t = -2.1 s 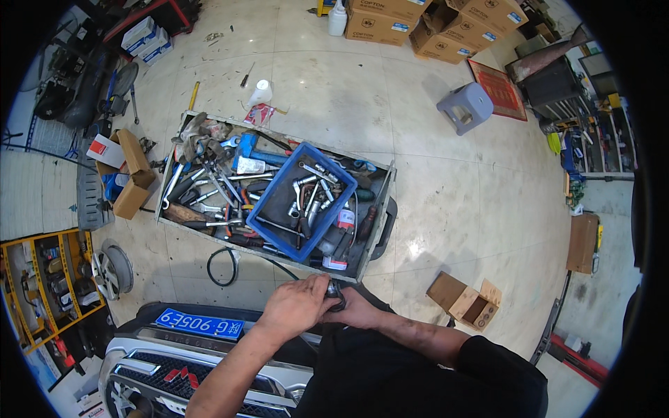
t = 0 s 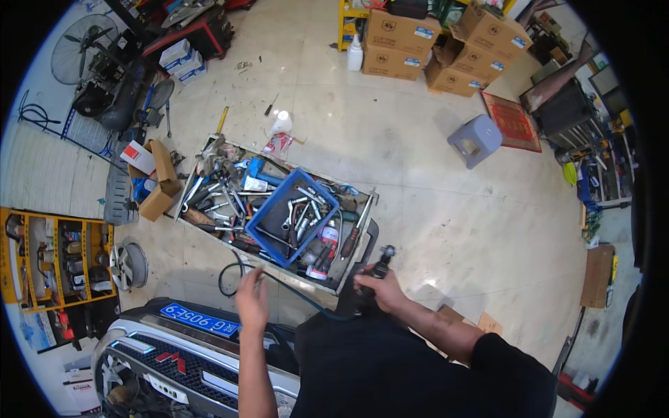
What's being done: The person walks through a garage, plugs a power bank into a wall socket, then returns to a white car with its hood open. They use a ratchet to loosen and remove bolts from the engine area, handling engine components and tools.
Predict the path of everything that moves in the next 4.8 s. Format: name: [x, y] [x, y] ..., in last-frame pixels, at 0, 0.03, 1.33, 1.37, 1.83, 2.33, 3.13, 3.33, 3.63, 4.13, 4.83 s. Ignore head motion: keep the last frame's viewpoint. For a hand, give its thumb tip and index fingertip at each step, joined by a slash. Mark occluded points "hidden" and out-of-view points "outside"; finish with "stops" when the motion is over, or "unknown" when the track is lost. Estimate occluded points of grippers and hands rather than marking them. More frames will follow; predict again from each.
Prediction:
black pneumatic ratchet: [376, 275] [383, 271] [354, 267] [353, 267] [352, 271] [358, 277] [356, 272] [358, 270] [361, 271] [360, 272] [375, 269]
blue plastic tray of sockets: [293, 216] [293, 216] [298, 216] [298, 216] [239, 197] [211, 193] [256, 236] [274, 239] [278, 227] stops
blue air hose: [298, 295] [300, 291] [294, 286] [294, 286] [305, 290] [309, 294] [310, 289] [311, 289] [315, 292] [315, 296] [320, 295]
left hand: [255, 294]/[250, 283] [266, 276]/[262, 264] [282, 243]/[284, 254] [283, 243]/[284, 254] [222, 233]/[227, 238] [207, 227]/[211, 228] [251, 276]/[256, 280] [264, 277]/[269, 284] [269, 264]/[273, 270] [255, 261]/[249, 266] [249, 255]/[245, 262]
right hand: [356, 278]/[358, 273] [362, 275]/[365, 271] [332, 279]/[336, 273] [331, 280]/[334, 274] [328, 279]/[332, 276] [334, 284]/[337, 281] [333, 281]/[335, 275] [334, 281]/[336, 275] [337, 283]/[339, 276] [338, 283]/[340, 276] [352, 281]/[354, 274]

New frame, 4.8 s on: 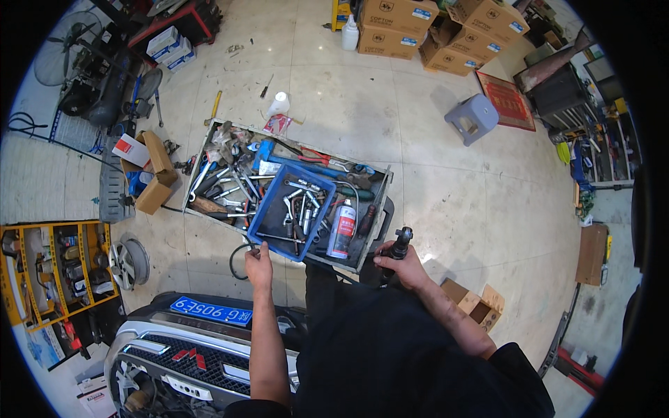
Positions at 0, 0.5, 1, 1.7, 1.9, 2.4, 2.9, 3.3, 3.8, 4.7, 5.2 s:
black pneumatic ratchet: [397, 249] [396, 244] [393, 245] [348, 261] [305, 271] [291, 400] outside outside outside outside outside
small metal socket: hidden hidden hidden [217, 209] [263, 289] [291, 405] hidden hidden hidden hidden hidden
blue air hose: [345, 278] [243, 250] [232, 247] [260, 259] [224, 269] [244, 389] [239, 417] outside [204, 405] hidden hidden
left hand: [264, 243]/[259, 251] [275, 238]/[282, 247] [269, 240]/[272, 249] [222, 215]/[222, 209] [261, 295]/[253, 278] [297, 414]/[280, 408] outside outside outside outside outside
right hand: [376, 262]/[377, 254] [377, 257]/[378, 248] [374, 255]/[375, 248] [332, 278]/[341, 272] [297, 299]/[304, 286] [308, 403]/[294, 397] outside outside outside outside outside/[255, 417]

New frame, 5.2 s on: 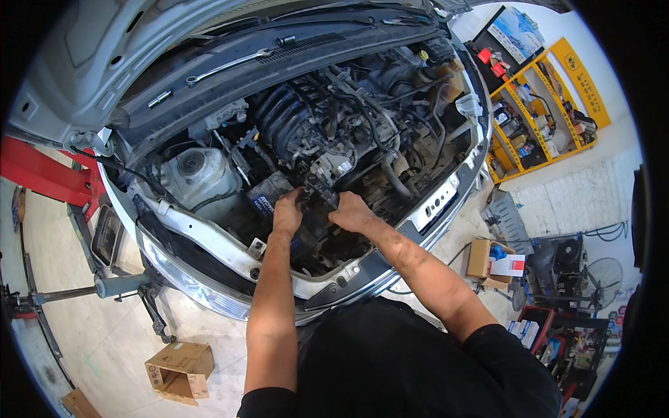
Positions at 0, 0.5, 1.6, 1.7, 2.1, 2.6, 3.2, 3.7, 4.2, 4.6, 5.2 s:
black pneumatic ratchet: [325, 193] [327, 189] [322, 195] [323, 194] [319, 192] [319, 192] [330, 179] [287, 218] [278, 221] [278, 221] [279, 227]
blue air hose: hidden hidden [442, 244] [443, 246] [445, 245] [446, 246] hidden hidden hidden hidden [380, 271]
left hand: [296, 205]/[302, 189] [300, 203]/[303, 186] [357, 207]/[357, 195] [355, 205]/[360, 194] [353, 199]/[362, 190] [352, 202]/[359, 191] [330, 231]/[327, 216] [248, 221]/[255, 215] [255, 224]/[260, 215] [259, 222]/[260, 216] [264, 217]/[262, 213]
right hand: [331, 215]/[338, 209] [340, 206]/[344, 204] [338, 205]/[335, 202] [338, 205]/[335, 203] [337, 205]/[333, 203] [336, 206]/[332, 205] [337, 196]/[342, 194] [304, 230]/[306, 220] [298, 230]/[298, 224] [297, 234]/[297, 228] [297, 241]/[297, 236]

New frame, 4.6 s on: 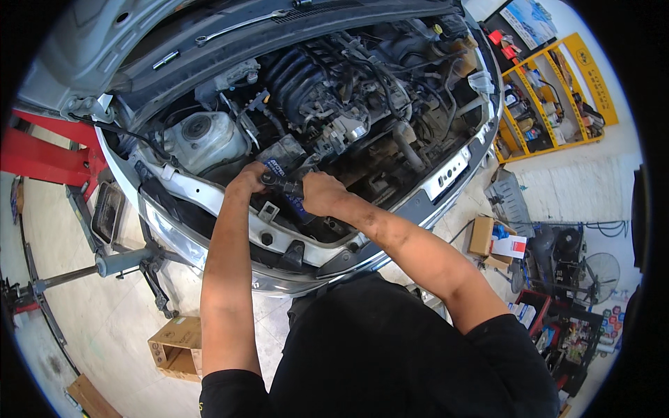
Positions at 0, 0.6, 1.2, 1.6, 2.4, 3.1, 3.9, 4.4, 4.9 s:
black pneumatic ratchet: [290, 186] [290, 192] [288, 193] [287, 193] [288, 196] [348, 86] [332, 106] [331, 103] [351, 106]
battery hold-down bracket with hook rod: [296, 171] [296, 171] [296, 171] [296, 171] [296, 171] [294, 170] [316, 158] [321, 153] [315, 166]
blue air hose: hidden [395, 239] [393, 242] [403, 242] [401, 231] [424, 147] [437, 184] [437, 186] [437, 172]
left hand: [269, 188]/[270, 181] [274, 183]/[272, 179] [272, 182]/[271, 181] [266, 182]/[268, 180] [271, 187]/[267, 182] [273, 186]/[270, 178] [305, 164]/[306, 161] [296, 150]/[294, 150] [309, 176]/[308, 163]
right hand: [311, 198]/[311, 193] [311, 206]/[311, 201] [310, 208]/[310, 203] [312, 206]/[311, 201] [312, 206]/[309, 201] [359, 104]/[365, 92] [327, 111]/[339, 79] [325, 109]/[342, 79] [350, 116]/[367, 91]

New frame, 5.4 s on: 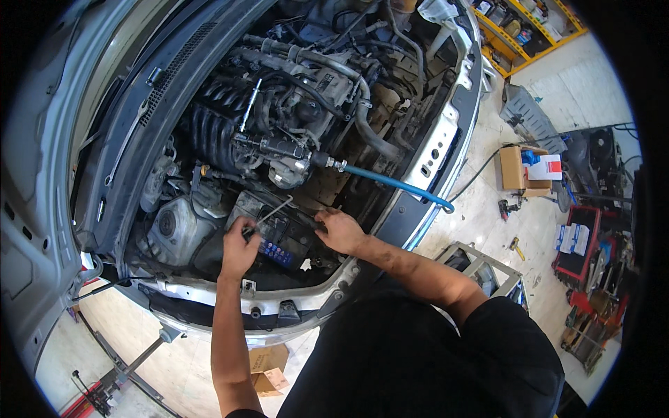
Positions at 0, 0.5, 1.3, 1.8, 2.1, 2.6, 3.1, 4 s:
car battery with blue label: [274, 229] [268, 230] [283, 219] [261, 242] [229, 284] [243, 246] [267, 223] [283, 217]
battery hold-down bracket with hook rod: [261, 220] [222, 243] [226, 235] [229, 236] [229, 235] [225, 236] [233, 236] [235, 236]
left hand: [255, 234]/[251, 226] [226, 254]/[220, 251] [228, 246]/[224, 249] [231, 248]/[227, 248] [232, 248]/[229, 248] [230, 252]/[225, 252] [234, 253]/[230, 255] [235, 252]/[231, 256]
right hand: [317, 232]/[319, 219] [296, 239]/[294, 222] [266, 217]/[278, 208] [248, 244]/[269, 239] [257, 298]/[273, 273] [287, 263]/[288, 258] [294, 236]/[294, 234] [304, 231]/[304, 229]

